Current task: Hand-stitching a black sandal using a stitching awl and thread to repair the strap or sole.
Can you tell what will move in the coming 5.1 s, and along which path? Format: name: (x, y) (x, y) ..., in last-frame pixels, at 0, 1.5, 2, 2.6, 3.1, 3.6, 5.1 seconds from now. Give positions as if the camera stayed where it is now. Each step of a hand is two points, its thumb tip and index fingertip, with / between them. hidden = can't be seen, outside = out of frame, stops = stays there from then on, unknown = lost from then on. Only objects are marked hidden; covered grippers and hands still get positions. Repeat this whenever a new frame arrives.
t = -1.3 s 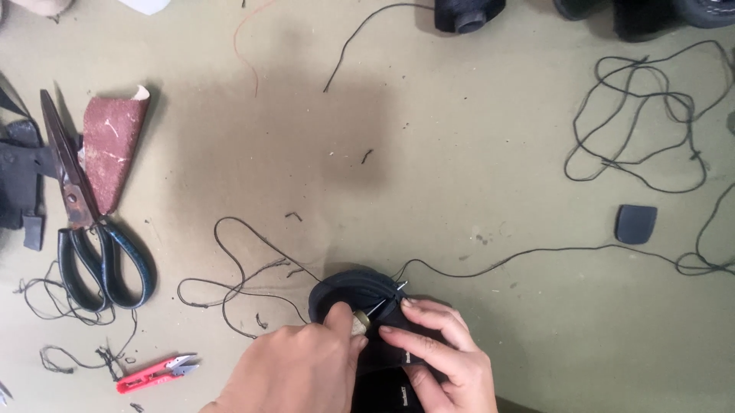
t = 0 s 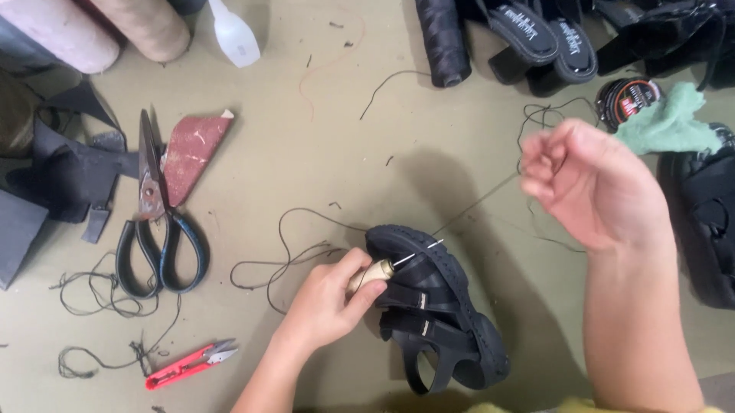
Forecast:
black strapped sandal: (439, 307) (440, 301) (444, 272) (447, 238) (444, 241) (439, 237) (438, 239)
wooden-handled stitching awl: (382, 270) (385, 266) (392, 252) (403, 222) (401, 223) (401, 226) (396, 238)
black stitching thread: (477, 204) (454, 235) (443, 205) (454, 168) (449, 169) stops
left hand: (380, 283)/(363, 282) (381, 276)/(369, 272) (391, 269)/(379, 265) (405, 237)/(394, 234) (405, 243)/(390, 237) (407, 250)/(385, 240) (402, 260)/(380, 268)
right hand: (567, 140)/(554, 156) (450, 246)/(458, 242) (469, 217)/(443, 216) (465, 235)/(447, 180) (459, 214)/(443, 187) (466, 221)/(443, 189) (467, 226)/(439, 188)

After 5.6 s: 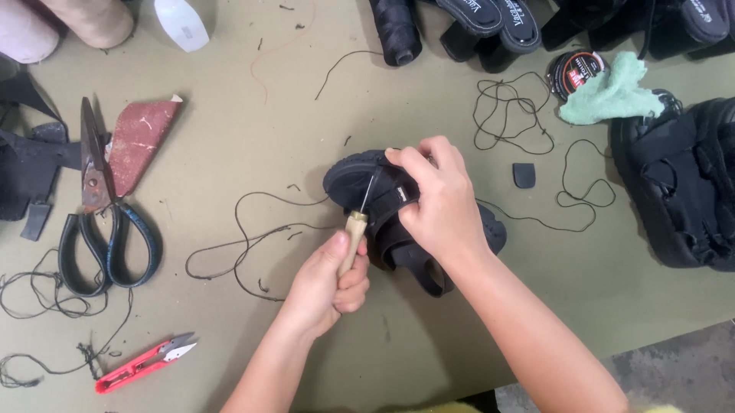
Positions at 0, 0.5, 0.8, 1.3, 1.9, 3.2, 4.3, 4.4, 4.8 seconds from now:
black strapped sandal: (396, 216) (394, 220) (392, 222) (394, 218) (396, 216) (393, 220) (415, 229) stops
wooden-handled stitching awl: (356, 225) (352, 227) (355, 231) (353, 231) (327, 245) (315, 253) (347, 280) stops
black stitching thread: (258, 239) (259, 240) (257, 240) (259, 237) (249, 238) (247, 241) (244, 247) stops
left hand: (344, 231)/(361, 257) (357, 247)/(339, 260) (343, 238)/(359, 264) (348, 244)/(351, 266) (326, 261)/(334, 281) (319, 270)/(312, 285) (345, 298)/(331, 314) (341, 299)/(325, 316) (346, 294)/(327, 314)
right hand: (429, 202)/(393, 163) (429, 203)/(392, 160) (429, 209)/(392, 163) (429, 208)/(393, 161) (422, 205)/(397, 157) (397, 196)/(420, 139) (447, 221)/(481, 183) stops

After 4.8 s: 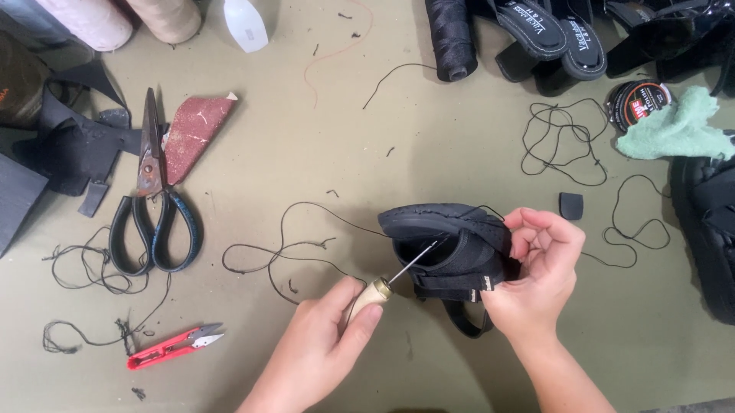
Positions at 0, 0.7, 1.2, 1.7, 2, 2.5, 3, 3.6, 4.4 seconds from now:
wooden-handled stitching awl: (377, 291) (381, 276) (386, 269) (374, 271) (362, 266) (367, 270) (376, 271) (377, 268) (364, 269)
left hand: (374, 308)/(353, 326) (380, 298)/(365, 291) (381, 291)/(367, 274) (370, 291)/(355, 272) (357, 284)/(345, 265) (361, 288)/(349, 267) (371, 289)/(358, 266) (372, 289)/(360, 269) (359, 286)/(347, 261)

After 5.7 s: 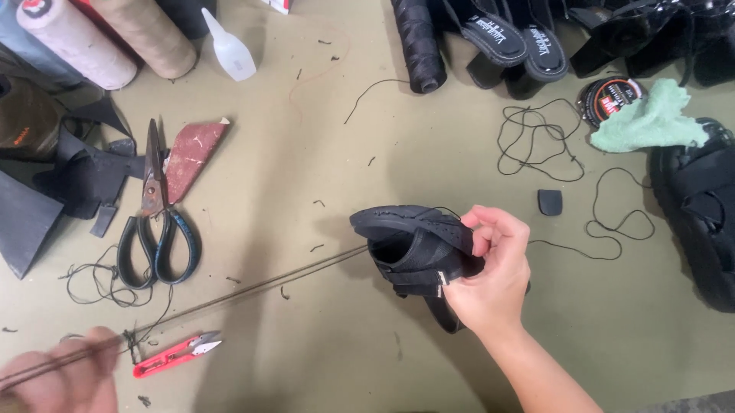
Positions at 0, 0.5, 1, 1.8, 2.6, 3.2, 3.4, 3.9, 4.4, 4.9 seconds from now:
black strapped sandal: (421, 257) (426, 254) (413, 253) (402, 237) (416, 236) (409, 233) (416, 220) (418, 229) (419, 234) (419, 235)
wooden-handled stitching awl: hidden hidden hidden (323, 193) (325, 196) (337, 224) (345, 239) (360, 249) stops
black stitching thread: (247, 291) (261, 304) (280, 321) (249, 290) (248, 282) (247, 293) (249, 289) (258, 281) stops
right hand: (442, 255)/(479, 215) (449, 240)/(494, 209) (419, 242)/(449, 191) (395, 180)/(395, 178) (407, 173)/(411, 187) (404, 166)/(404, 173) (412, 159)/(412, 166) (428, 168)/(432, 181) (433, 175)/(436, 189) (434, 178)/(437, 192)

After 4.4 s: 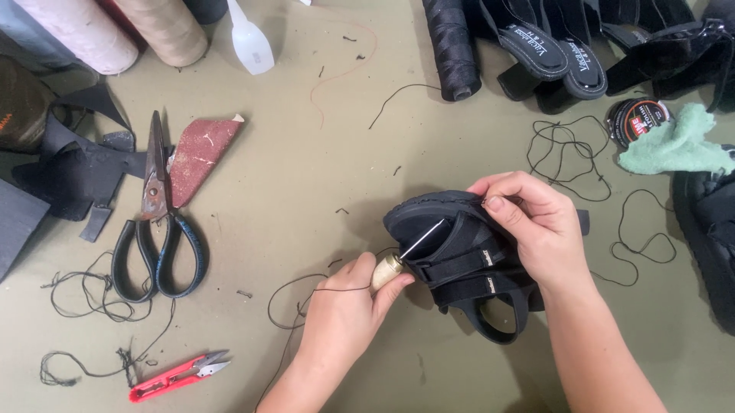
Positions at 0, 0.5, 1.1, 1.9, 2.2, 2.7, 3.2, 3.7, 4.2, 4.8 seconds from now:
black strapped sandal: (469, 259) (469, 261) (472, 260) (469, 260) (460, 261) (449, 276) (447, 272) (450, 269) (462, 271) (444, 268)
wooden-handled stitching awl: (389, 266) (390, 264) (385, 266) (353, 254) (366, 258) (364, 253) (366, 250) (363, 245) (362, 242) (357, 241)
black stitching thread: (285, 301) (285, 298) (284, 294) (285, 271) (288, 276) (293, 293) (453, 200) (450, 180) (373, 240) (284, 308)
left hand: (407, 278)/(363, 288) (409, 278)/(363, 287) (402, 278)/(357, 286) (362, 263)/(357, 245) (374, 270)/(360, 258) (391, 265)/(382, 216) (389, 258)/(386, 225) (385, 254)/(381, 223) (379, 251)/(381, 223) (376, 249)/(377, 224)
right hand: (487, 197)/(489, 212) (488, 200)/(490, 215) (491, 199)/(492, 211) (502, 190)/(500, 206) (489, 195)/(488, 214) (462, 207)/(461, 225) (471, 179)/(467, 195) (479, 151)/(472, 161) unknown

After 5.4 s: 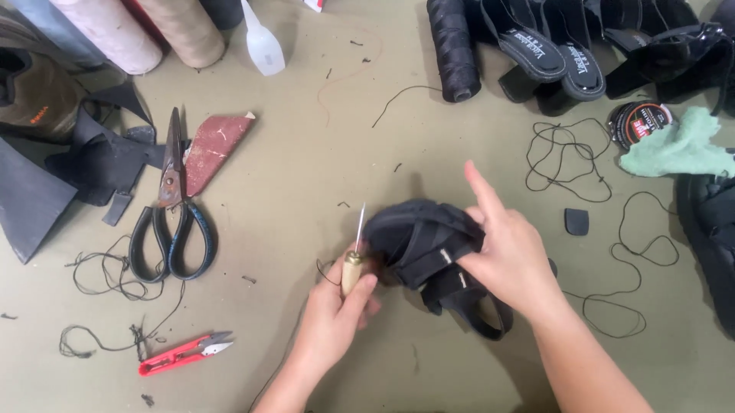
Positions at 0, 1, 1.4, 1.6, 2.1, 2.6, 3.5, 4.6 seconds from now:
black strapped sandal: (436, 259) (452, 251) (467, 246) (461, 247) (459, 247) (435, 251) (447, 260) (450, 257)
wooden-handled stitching awl: (353, 264) (254, 313) (254, 326) (256, 330) (262, 327) (362, 209) (366, 220) (388, 239)
black stitching thread: (319, 275) (361, 285) (371, 290) (370, 295) (369, 298) (290, 292) (286, 295) (294, 296)
left hand: (368, 281)/(364, 256) (302, 311)/(305, 318) (297, 326)/(306, 325) (298, 331)/(309, 332) (300, 333)/(311, 335) (386, 224)/(377, 208) (385, 232)/(381, 219) (400, 243)/(395, 237)
right hand: (459, 249)/(469, 164) (483, 231)/(471, 208) (499, 220)/(489, 198) (497, 222)/(487, 199) (496, 223)/(482, 199) (461, 248)/(444, 196) (441, 202)/(455, 223) (457, 150)/(456, 183)

